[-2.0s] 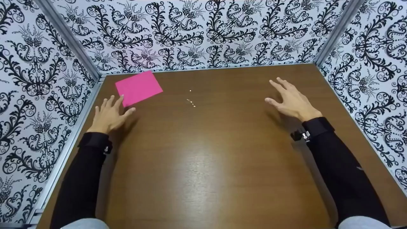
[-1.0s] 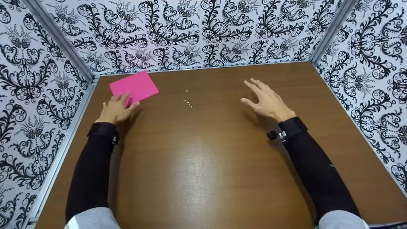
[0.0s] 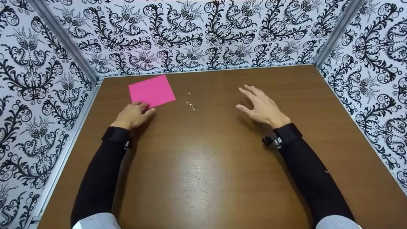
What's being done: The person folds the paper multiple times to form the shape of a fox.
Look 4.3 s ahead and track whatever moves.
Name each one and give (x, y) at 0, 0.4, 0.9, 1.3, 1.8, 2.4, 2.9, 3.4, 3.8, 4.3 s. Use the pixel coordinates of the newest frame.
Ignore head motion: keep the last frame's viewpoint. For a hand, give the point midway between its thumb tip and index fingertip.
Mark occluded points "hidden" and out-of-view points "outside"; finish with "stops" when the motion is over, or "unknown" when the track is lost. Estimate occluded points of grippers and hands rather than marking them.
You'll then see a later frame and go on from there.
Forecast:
pink origami paper: (152, 92) (170, 95) (193, 99) (204, 103) (207, 106) (208, 109) (209, 112) (209, 116) (210, 120) (211, 120)
left hand: (152, 108) (169, 111) (190, 117) (201, 121) (205, 127) (204, 122) (204, 118) (203, 122) (204, 125) (204, 126)
right hand: (239, 99) (233, 101) (226, 105) (223, 109) (223, 116) (225, 121) (224, 127) (222, 125) (221, 128) (221, 133)

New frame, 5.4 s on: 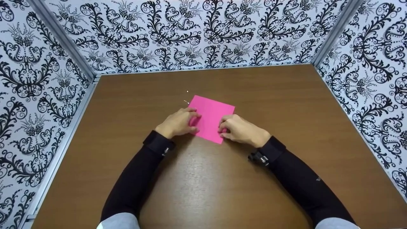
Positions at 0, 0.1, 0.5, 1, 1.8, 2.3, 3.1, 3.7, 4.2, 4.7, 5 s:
pink origami paper: (208, 118) (208, 119) (207, 119) (207, 119) (208, 119) (207, 118) (209, 120) (214, 122) stops
left hand: (201, 124) (200, 123) (198, 112) (197, 102) (199, 102) (196, 95) (204, 109) (210, 124) (212, 130) (212, 136) (212, 139)

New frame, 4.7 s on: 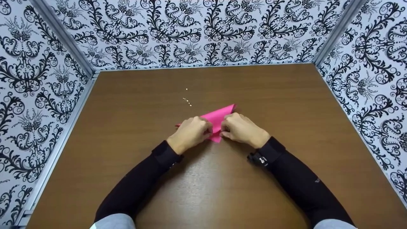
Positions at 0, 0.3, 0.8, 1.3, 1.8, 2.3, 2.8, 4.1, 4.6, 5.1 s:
right hand: (225, 137) (225, 136) (224, 134) (222, 136) (221, 137) (221, 137) (221, 137) (220, 134) (215, 123) (212, 124)

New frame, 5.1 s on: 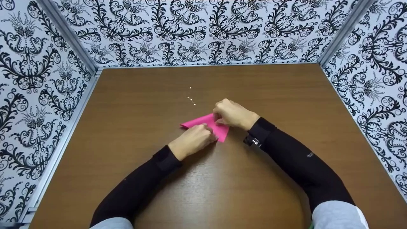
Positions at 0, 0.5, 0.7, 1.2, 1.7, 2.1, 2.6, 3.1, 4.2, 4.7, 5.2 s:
right hand: (216, 124) (214, 119) (213, 117) (211, 114) (215, 113) (220, 112) (221, 112) (227, 110) (243, 105) (239, 100) (226, 119)

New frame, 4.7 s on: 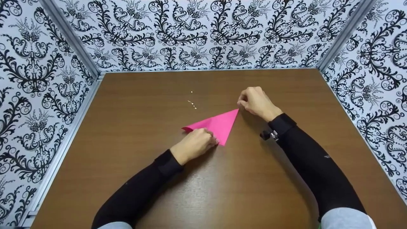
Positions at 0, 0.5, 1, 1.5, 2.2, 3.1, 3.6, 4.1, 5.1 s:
left hand: (216, 146) (215, 146) (216, 146) (216, 147) (214, 131) (214, 125) (216, 125) (215, 124) (205, 126)
right hand: (240, 104) (227, 123) (225, 135) stops

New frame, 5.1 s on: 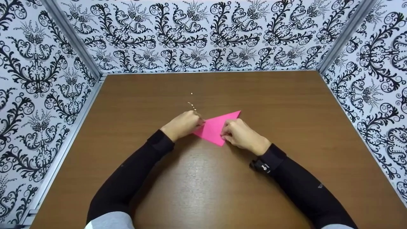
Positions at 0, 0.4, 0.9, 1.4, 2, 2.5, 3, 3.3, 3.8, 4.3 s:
left hand: (205, 127) (200, 128) (190, 132) (185, 133) (175, 135) (177, 133) (202, 135) (208, 136) stops

